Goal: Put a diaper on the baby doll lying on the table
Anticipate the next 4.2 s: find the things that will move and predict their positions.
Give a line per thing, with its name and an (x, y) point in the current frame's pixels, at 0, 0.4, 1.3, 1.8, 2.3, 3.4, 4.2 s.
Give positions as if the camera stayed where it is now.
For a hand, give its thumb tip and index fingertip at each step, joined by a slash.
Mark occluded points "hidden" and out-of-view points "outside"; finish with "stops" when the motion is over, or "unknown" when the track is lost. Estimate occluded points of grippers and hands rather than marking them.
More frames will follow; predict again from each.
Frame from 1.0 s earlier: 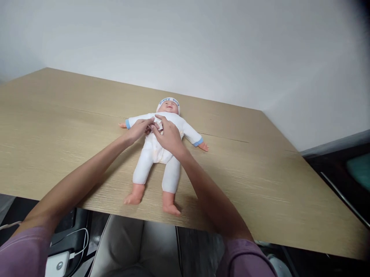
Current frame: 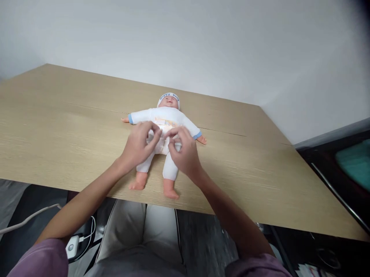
baby doll in white outfit: (164, 129) (164, 129) (164, 129) (164, 129) (164, 129) (164, 129) (186, 205)
white disposable diaper: (163, 137) (163, 137) (165, 134) (165, 135) (164, 134) (165, 135) (202, 224)
left hand: (160, 132)/(157, 136) (157, 154)/(148, 151) (160, 148)/(155, 146) (160, 149)/(151, 138) (161, 144)/(158, 141) (145, 127)/(143, 124) (139, 215)/(134, 197)
right hand: (172, 141)/(165, 138) (168, 160)/(167, 156) (165, 150)/(169, 145) (170, 148)/(176, 146) (168, 146)/(172, 151) (192, 142)/(194, 133) (205, 165)/(199, 153)

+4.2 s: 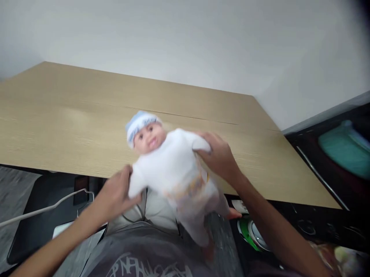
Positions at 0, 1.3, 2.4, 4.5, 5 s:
baby doll in white outfit: (176, 175) (156, 245) (160, 255) (146, 259) (146, 260)
white disposable diaper: (192, 194) (169, 245) (173, 258) hidden hidden
left hand: (140, 190)/(135, 177) (134, 268)/(135, 245) (158, 275)/(156, 266) outside/(179, 266) outside/(178, 266)
right hand: (195, 147)/(190, 138) (173, 220)/(169, 217) (168, 228)/(164, 228) unknown

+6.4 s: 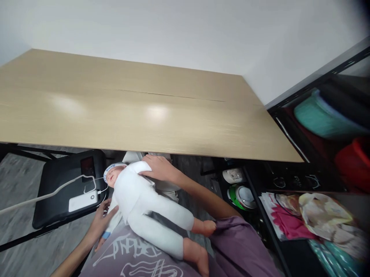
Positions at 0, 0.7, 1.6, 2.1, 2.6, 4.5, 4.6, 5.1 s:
baby doll in white outfit: (142, 202) (162, 190) (158, 145) (156, 116) (157, 93) (157, 83) stops
white disposable diaper: (165, 185) (165, 185) (165, 185) (165, 185) hidden (162, 195) (163, 192) (159, 164)
left hand: (116, 203)/(112, 198) (129, 186)/(120, 169) (135, 134)/(126, 126) (138, 106)/(129, 102) (140, 86)/(132, 83) unknown
right hand: (140, 173)/(143, 165) (178, 160)/(182, 152) (183, 137)/(187, 136) (176, 110)/(181, 112) (174, 89)/(179, 90) (170, 177)/(171, 181) (174, 186)/(176, 189) (167, 161)/(169, 168)

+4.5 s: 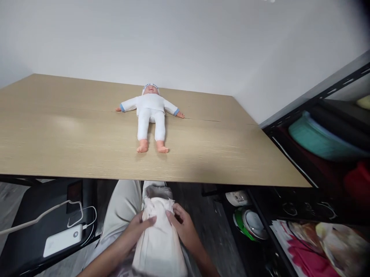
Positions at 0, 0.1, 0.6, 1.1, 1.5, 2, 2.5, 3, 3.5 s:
baby doll in white outfit: (151, 109) (151, 109) (151, 109) (151, 109) (151, 109) (151, 109) (148, 106) (151, 96) (146, 100)
white disposable diaper: (158, 235) (159, 233) (153, 196) (153, 196) (151, 184) (150, 178) (151, 179) (151, 149) hidden
right hand: (166, 212)/(168, 215) (171, 228)/(173, 230) (161, 194)/(164, 202) (150, 179)/(153, 164) (139, 171)/(143, 154) (139, 171)/(144, 155) (140, 166)/(142, 150) (140, 132)/(143, 122) unknown

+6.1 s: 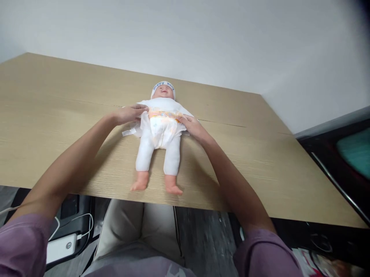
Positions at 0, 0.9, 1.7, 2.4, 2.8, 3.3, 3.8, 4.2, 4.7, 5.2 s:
white disposable diaper: (161, 129) (160, 135) (160, 136) (160, 132) (156, 133) (156, 136) (158, 135) (155, 134) (160, 132) (161, 131)
left hand: (151, 111)/(149, 115) (178, 129)/(178, 119) (175, 130)/(177, 118) (147, 116)/(150, 109) (136, 132)/(129, 130) (149, 112)/(143, 122) (152, 112)/(147, 117) (147, 120)/(147, 120) (158, 149)/(146, 146) (154, 145)/(149, 146)
right hand: (175, 115)/(176, 122) (181, 136)/(188, 139) (172, 117)/(176, 121) (177, 132)/(169, 119) (154, 119)/(152, 111) (144, 121)/(144, 101) (153, 116)/(147, 103) (164, 132)/(157, 127) (163, 149)/(166, 151) (161, 152)/(161, 150)

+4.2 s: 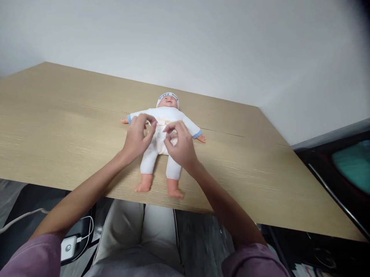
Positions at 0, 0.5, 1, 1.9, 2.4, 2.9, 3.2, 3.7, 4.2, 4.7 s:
baby doll in white outfit: (164, 129) (164, 129) (164, 129) (164, 129) (164, 129) (164, 129) (164, 129) (166, 129) outside (151, 262)
white disposable diaper: (162, 138) (166, 137) (166, 137) (165, 139) (165, 138) (166, 138) (166, 138) (168, 139) outside (168, 276)
left hand: (155, 125)/(155, 126) (164, 153)/(152, 150) (160, 149)/(155, 150) (161, 148)/(157, 147) (159, 138)/(154, 145) (154, 143)/(153, 139) (140, 128)/(137, 117) (151, 119)/(142, 116) outside/(116, 272) outside/(108, 272)
right hand: (170, 137)/(164, 133) (167, 153)/(171, 155) (166, 156)/(166, 154) (168, 150)/(172, 151) (171, 147)/(173, 153) (175, 154)/(174, 150) (191, 138)/(189, 135) (185, 125)/(184, 119) (195, 234)/(177, 218) (166, 227)/(159, 214)

